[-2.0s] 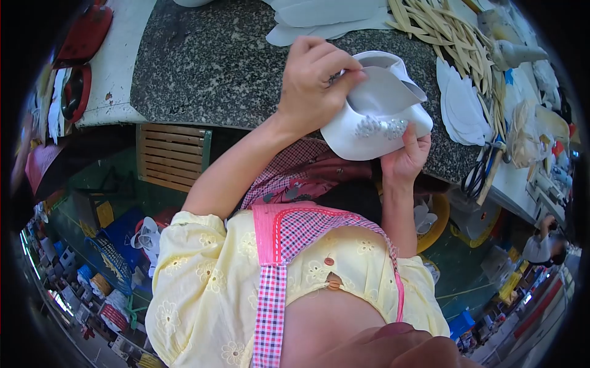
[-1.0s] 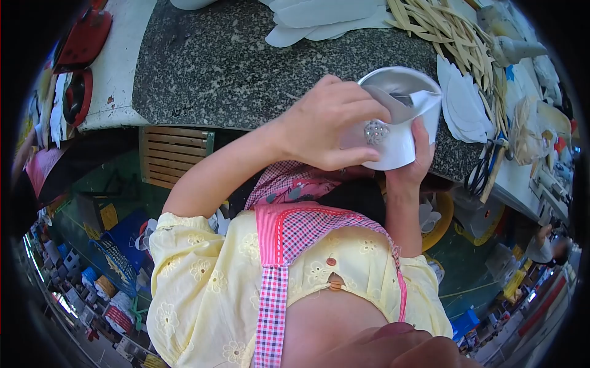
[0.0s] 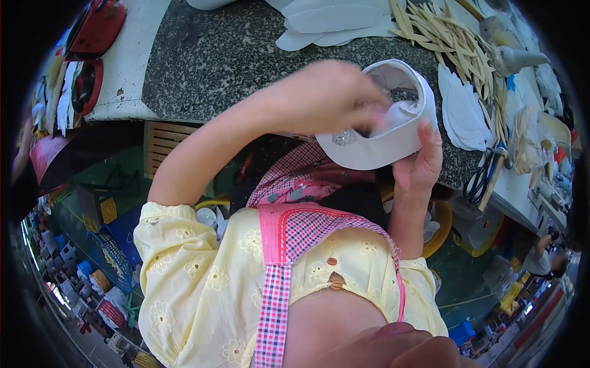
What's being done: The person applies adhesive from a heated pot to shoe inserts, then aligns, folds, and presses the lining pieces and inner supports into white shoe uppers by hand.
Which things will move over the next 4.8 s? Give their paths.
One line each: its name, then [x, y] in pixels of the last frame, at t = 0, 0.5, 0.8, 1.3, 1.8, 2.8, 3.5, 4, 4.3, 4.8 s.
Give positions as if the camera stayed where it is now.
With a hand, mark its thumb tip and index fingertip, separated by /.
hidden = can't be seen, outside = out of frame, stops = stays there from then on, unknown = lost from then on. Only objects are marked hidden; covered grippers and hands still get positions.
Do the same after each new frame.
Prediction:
white shoe upper with rhinestone bow: [385, 120] [379, 125] [377, 124] [377, 127] [382, 98] [378, 83] [371, 85] [374, 81] [372, 79] [363, 85]
left hand: [380, 120]/[382, 108] [404, 116]/[385, 120] [403, 96]/[400, 100] [411, 103]/[410, 97] [387, 132]/[392, 117] [337, 118]/[356, 113] [345, 120]/[362, 107] [358, 103]/[359, 99] [356, 89]/[357, 88] [332, 132]/[354, 111]
right hand: [426, 123]/[414, 99] [421, 131]/[416, 104] [415, 139]/[404, 102] [417, 138]/[408, 107] [424, 141]/[414, 105] [382, 144]/[378, 122] [379, 141]/[378, 115] [376, 142]/[374, 117] [374, 142]/[372, 120] [375, 137]/[376, 106]

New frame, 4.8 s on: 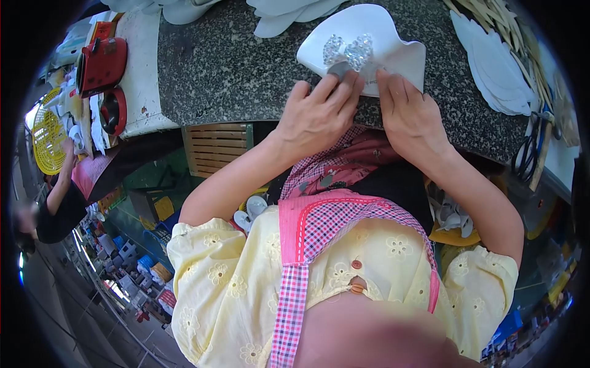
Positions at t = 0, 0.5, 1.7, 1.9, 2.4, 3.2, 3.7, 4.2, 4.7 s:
white shoe upper with rhinestone bow: [363, 52] [391, 51] [389, 16] [362, 20] [375, 22] [367, 17] [362, 19] [363, 22] [362, 15]
left hand: [344, 110]/[359, 83] [368, 105]/[388, 100] [352, 31]/[361, 25] [356, 46]/[360, 37] [360, 40]/[362, 32] [366, 38]/[362, 29] [356, 38]/[356, 28] [362, 37]/[364, 12] [357, 36]/[355, 27]
right hand: [392, 108]/[383, 72] [444, 103]/[444, 66] [405, 57]/[390, 45] [393, 58]/[385, 51] [383, 53]/[384, 46] [381, 36]/[387, 31] [380, 39]/[385, 37] [381, 39]/[386, 34] [377, 29]/[380, 23]

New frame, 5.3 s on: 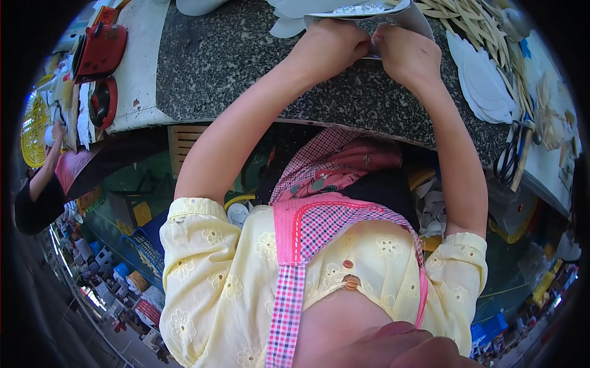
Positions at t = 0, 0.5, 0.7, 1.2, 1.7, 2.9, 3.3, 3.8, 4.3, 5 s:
white shoe upper with rhinestone bow: [371, 24] [375, 23] [371, 22] [374, 26] [376, 22] [367, 23] [364, 19] stops
left hand: [366, 47]/[362, 41] [377, 47]/[372, 38] [376, 40]/[370, 34] [367, 50]/[366, 42] [379, 51]/[376, 41] [359, 46]/[362, 40] [355, 38]/[360, 34] [352, 43]/[358, 35] [357, 48]/[358, 42] [358, 45]/[356, 39]
right hand: [380, 39]/[382, 37] [387, 44]/[384, 37] [385, 52]/[383, 44] [382, 46]/[384, 42] [385, 48]/[386, 39] [375, 46]/[380, 39] [371, 48]/[372, 34] [370, 44]/[371, 38] [372, 39]/[374, 34] [371, 35]/[378, 31]

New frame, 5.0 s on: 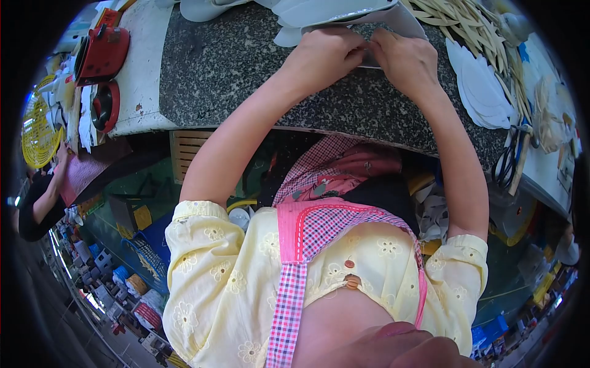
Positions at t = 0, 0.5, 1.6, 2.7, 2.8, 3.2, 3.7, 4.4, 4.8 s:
white shoe upper with rhinestone bow: [367, 28] [366, 27] [362, 22] [363, 31] [365, 31] [370, 71] [374, 102] [375, 105] [374, 114]
left hand: [361, 55]/[359, 49] [362, 51]/[358, 46] [361, 40]/[354, 37] [357, 47]/[355, 41] [361, 58]/[359, 49] [350, 77]/[361, 67] [363, 114]/[377, 86] [360, 117]/[373, 87] [354, 123]/[372, 97]
right hand: [372, 44]/[379, 40] [373, 43]/[379, 40] [371, 41]/[379, 41] [374, 51]/[380, 50] [374, 49]/[380, 49] [386, 85]/[391, 68] [381, 105]/[385, 90] [389, 103]/[381, 78] [391, 121]/[383, 100]

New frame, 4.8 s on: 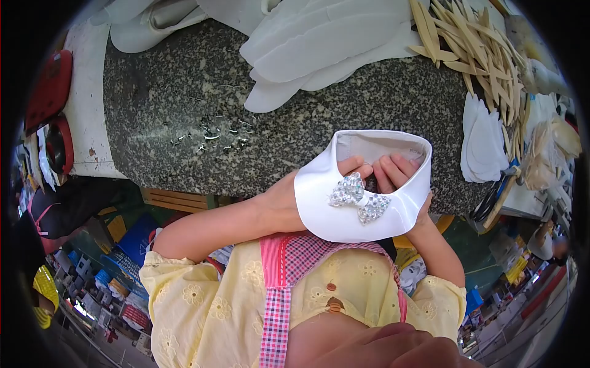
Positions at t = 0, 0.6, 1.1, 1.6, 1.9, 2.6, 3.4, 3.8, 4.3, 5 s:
white shoe upper with rhinestone bow: [365, 186] [377, 140] [379, 127] [381, 124] [387, 128] [382, 136] [365, 160] [359, 178] [356, 168] [284, 131]
left hand: [342, 200]/[366, 168] [361, 164]/[378, 151] [361, 159]/[359, 149] [380, 165]/[378, 152] [386, 158]/[388, 140] [382, 165]/[386, 153] [366, 176]/[382, 165] [351, 200]/[369, 178] [359, 189]/[363, 181] [282, 179]/[295, 155]
right hand: [381, 189]/[377, 166] [394, 172]/[393, 167] [393, 166]/[393, 164] [390, 156]/[398, 148] [392, 152]/[400, 142] [393, 160]/[395, 153] [386, 170]/[387, 159] [388, 193]/[386, 184] [400, 195]/[401, 187] [332, 184]/[334, 164]

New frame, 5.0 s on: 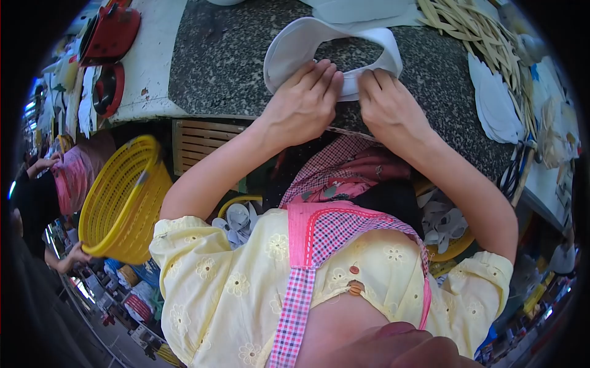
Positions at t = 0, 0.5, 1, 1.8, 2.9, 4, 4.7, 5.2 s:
white shoe upper with rhinestone bow: [332, 57] [326, 60] [366, 56] [369, 54] [373, 61] [382, 59] [389, 73] [391, 79]
left hand: [326, 101]/[339, 77] [331, 101]/[337, 78] [383, 110]/[384, 90] [384, 81]/[384, 76] [374, 69]/[374, 66] [388, 88]/[387, 79] [387, 111]/[390, 98] [371, 131]/[387, 103]
right hand: [369, 105]/[370, 89] [359, 101]/[350, 76] [391, 98]/[399, 99] [401, 90]/[412, 99] [401, 124]/[391, 102] [401, 87]/[401, 64] [414, 107]/[409, 94] [410, 133]/[408, 97]

